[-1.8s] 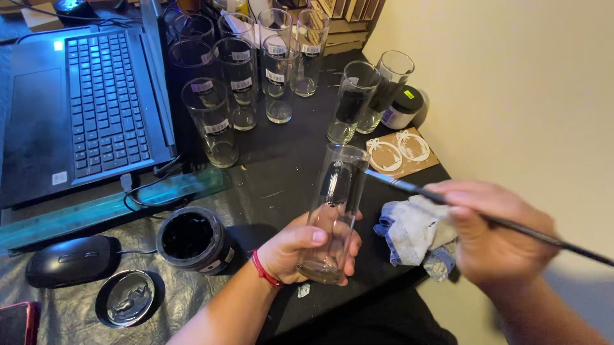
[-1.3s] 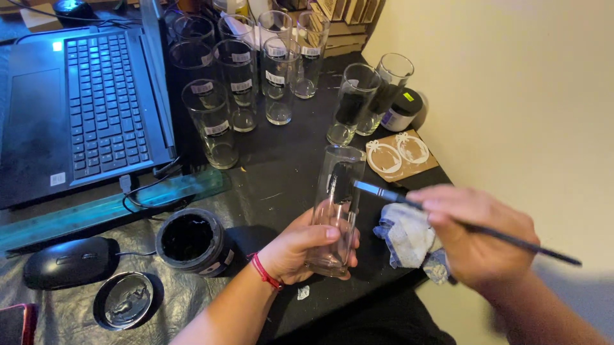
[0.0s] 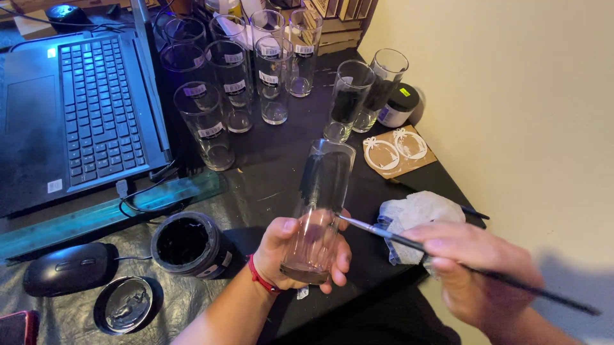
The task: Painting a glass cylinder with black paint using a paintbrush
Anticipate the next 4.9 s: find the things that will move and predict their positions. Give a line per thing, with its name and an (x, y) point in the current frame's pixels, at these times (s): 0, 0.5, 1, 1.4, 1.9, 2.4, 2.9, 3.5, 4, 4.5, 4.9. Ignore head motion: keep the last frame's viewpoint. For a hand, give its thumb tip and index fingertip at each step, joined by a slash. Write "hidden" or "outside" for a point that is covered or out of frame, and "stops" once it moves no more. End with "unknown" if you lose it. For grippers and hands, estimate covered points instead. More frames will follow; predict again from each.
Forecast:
black-handled paintbrush: (468, 264) (479, 261) (501, 232) (494, 231) (465, 212) (464, 218) (472, 233) (486, 211) (468, 212) (452, 212) (455, 221)
tall drinking glass: (319, 212) (321, 215) (326, 218) (332, 219) (335, 213) (338, 211) (342, 214) (347, 215) stops
left hand: (298, 226)/(344, 226) (299, 229)/(346, 234) (306, 235)/(351, 235) (318, 236)/(356, 228) (335, 236)/(346, 215) (336, 253)/(344, 204) (341, 255)/(351, 205) (359, 259)/(354, 205) (361, 262)/(354, 210) stops
right hand: (440, 262)/(431, 250) (444, 253)/(432, 244) (492, 222)/(487, 224) (485, 215)/(476, 221) (428, 205)/(422, 200) (425, 208)/(418, 201) (430, 230)/(427, 224) (441, 199)/(434, 192) (428, 206)/(423, 197) (418, 208)/(411, 201) (416, 219)/(408, 213)

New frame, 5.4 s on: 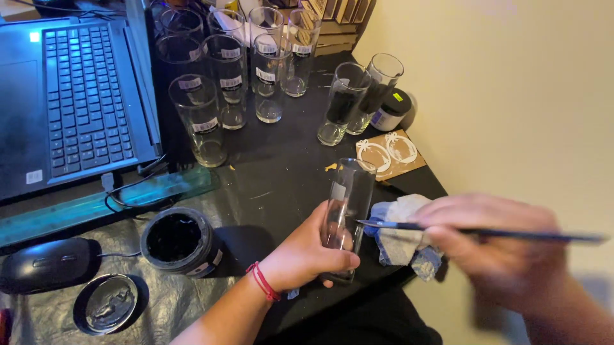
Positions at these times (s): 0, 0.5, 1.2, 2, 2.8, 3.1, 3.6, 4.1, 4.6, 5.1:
black-handled paintbrush: (480, 232) (520, 173) (513, 238) (510, 260) (469, 289) (468, 291) (490, 291) (468, 276) (543, 268) (469, 181)
tall drinking glass: (347, 219) (348, 223) (333, 222) (325, 220) (320, 219) (326, 222) (333, 223) (343, 225) (337, 211) (328, 185)
left hand: (357, 263)/(353, 216) (346, 266)/(362, 216) (310, 257)/(366, 232) (288, 247)/(351, 230) (285, 251)/(348, 232) (293, 256)/(350, 236) (306, 261)/(360, 239) (322, 269)/(349, 268) (338, 257)/(341, 203) (347, 223)/(324, 181)
right hand: (432, 232)/(423, 225) (509, 162)/(498, 163) (486, 227)/(473, 224) (500, 257)/(502, 250) (465, 300)/(459, 278) (458, 287)/(445, 276) (480, 300)/(472, 276) (464, 284)/(451, 273) (547, 282)/(576, 283) (446, 201)/(453, 193)

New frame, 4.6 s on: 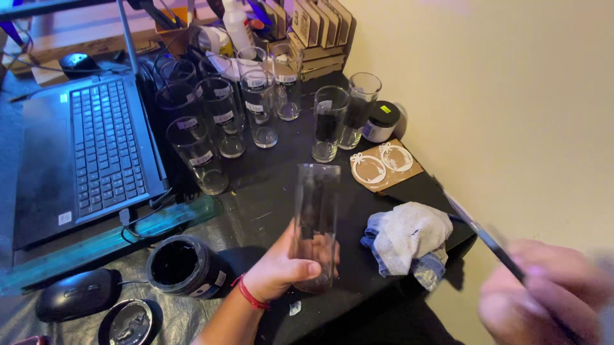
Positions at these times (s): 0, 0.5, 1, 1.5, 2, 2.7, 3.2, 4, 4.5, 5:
black-handled paintbrush: (513, 268) (446, 186) (451, 184) (468, 180) (464, 183) (455, 184) (454, 185) (449, 189) (314, 261) (159, 254)
tall drinking glass: (316, 227) (315, 202) (340, 162) (353, 149) stops
tall drinking glass: (260, 109) (260, 109) (260, 109) (260, 109) (260, 109) (260, 109) (260, 109) (286, 160) (305, 197) (320, 178)
left hand: (319, 271)/(327, 218) (336, 236)/(311, 198) (358, 198)/(333, 166) (360, 186)/(348, 158) (361, 184)/(344, 155) (299, 133)/(294, 112) (288, 131)/(249, 122) (308, 188)/(280, 166) (311, 222)/(293, 201) (283, 210)/(276, 199)
right hand: (521, 282)/(543, 282) (426, 207)/(431, 199) (434, 207)/(439, 197) (446, 206)/(455, 193) (444, 210)/(450, 197) (434, 209)/(441, 197) (433, 209)/(441, 198) (439, 218)/(432, 197) (297, 277)/(294, 253) (151, 268)/(138, 260)

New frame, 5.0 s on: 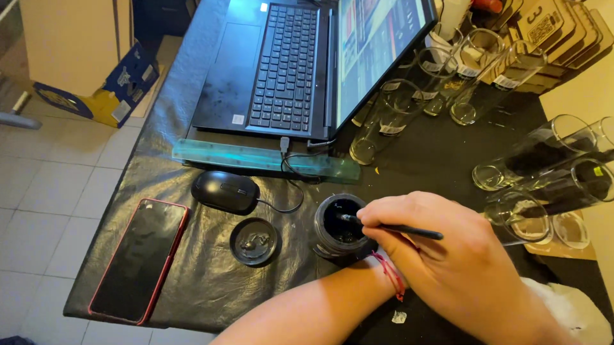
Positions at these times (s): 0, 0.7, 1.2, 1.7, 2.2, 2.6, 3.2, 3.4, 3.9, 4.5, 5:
black-handled paintbrush: (389, 226) (358, 207) (498, 183) outside outside outside outside outside outside outside outside
tall drinking glass: (508, 217) (500, 219) (458, 232) (473, 242) (485, 252) (484, 253) (484, 258) (486, 262) (485, 267) (484, 269) (481, 270)
left hand: (447, 226)/(435, 208) (447, 231)/(439, 223) (464, 255)/(464, 225) (485, 277)/(478, 249) (476, 272)/(500, 260) (468, 259)/(509, 244) (482, 272)/(508, 250) (478, 275)/(511, 254) (472, 271)/(492, 277) (468, 270)/(516, 275) (464, 268)/(516, 275)
right hand: (370, 234)/(365, 220) (344, 219)/(348, 211) (461, 174)/(479, 180) outside outside outside outside outside outside outside outside

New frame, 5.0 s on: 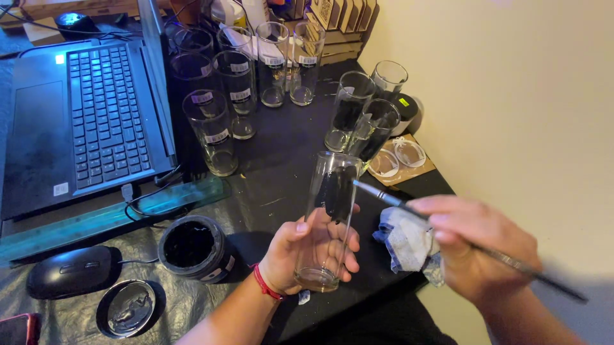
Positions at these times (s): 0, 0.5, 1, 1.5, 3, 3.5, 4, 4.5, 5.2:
black-handled paintbrush: (468, 240) (459, 239) (433, 219) (465, 253) (469, 289) (484, 267) (477, 280) (475, 279) (471, 265)
tall drinking glass: (328, 221) (327, 222) (328, 224) (326, 221) (327, 224) (331, 228) (334, 227) (336, 222) (342, 220)
left hand: (309, 228)/(356, 211) (306, 226)/(356, 214) (308, 227)/(359, 217) (306, 225)/(344, 232) (305, 222)/(368, 211) (307, 224)/(371, 216) (313, 227)/(366, 215) (317, 222)/(339, 234) (338, 246)/(348, 197)
right hand: (442, 236)/(431, 226) (445, 238)/(440, 226) (429, 229)/(426, 218) (447, 249)/(435, 241) (454, 294)/(439, 271) (478, 273)/(460, 259) (450, 271)/(441, 259) (457, 275)/(440, 260) (434, 255)/(427, 249)

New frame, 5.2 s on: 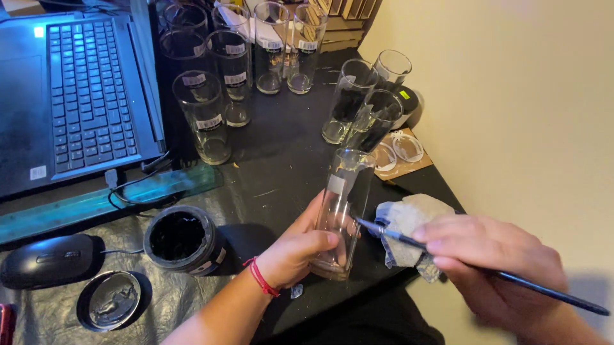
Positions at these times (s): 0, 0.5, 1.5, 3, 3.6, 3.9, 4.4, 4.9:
black-handled paintbrush: (480, 265) (495, 246) (459, 238) (491, 235) (508, 182) (528, 197) (530, 212) (515, 214)
tall drinking glass: (342, 215) (346, 216) (346, 213) (345, 214) (348, 223) (343, 226) stops
left hand: (337, 241)/(348, 191) (350, 250)/(341, 180) (356, 249)/(332, 178) (353, 247)/(334, 179) (338, 257)/(358, 205) (324, 253)/(351, 226) (311, 248)/(319, 255) (307, 245)/(329, 272)
right hand: (440, 254)/(433, 248) (449, 236)/(447, 231) (423, 234)/(416, 228) (457, 233)/(446, 228) (467, 178)/(459, 172) (503, 192)/(497, 188) (520, 210)/(516, 207) (530, 212)/(522, 210)

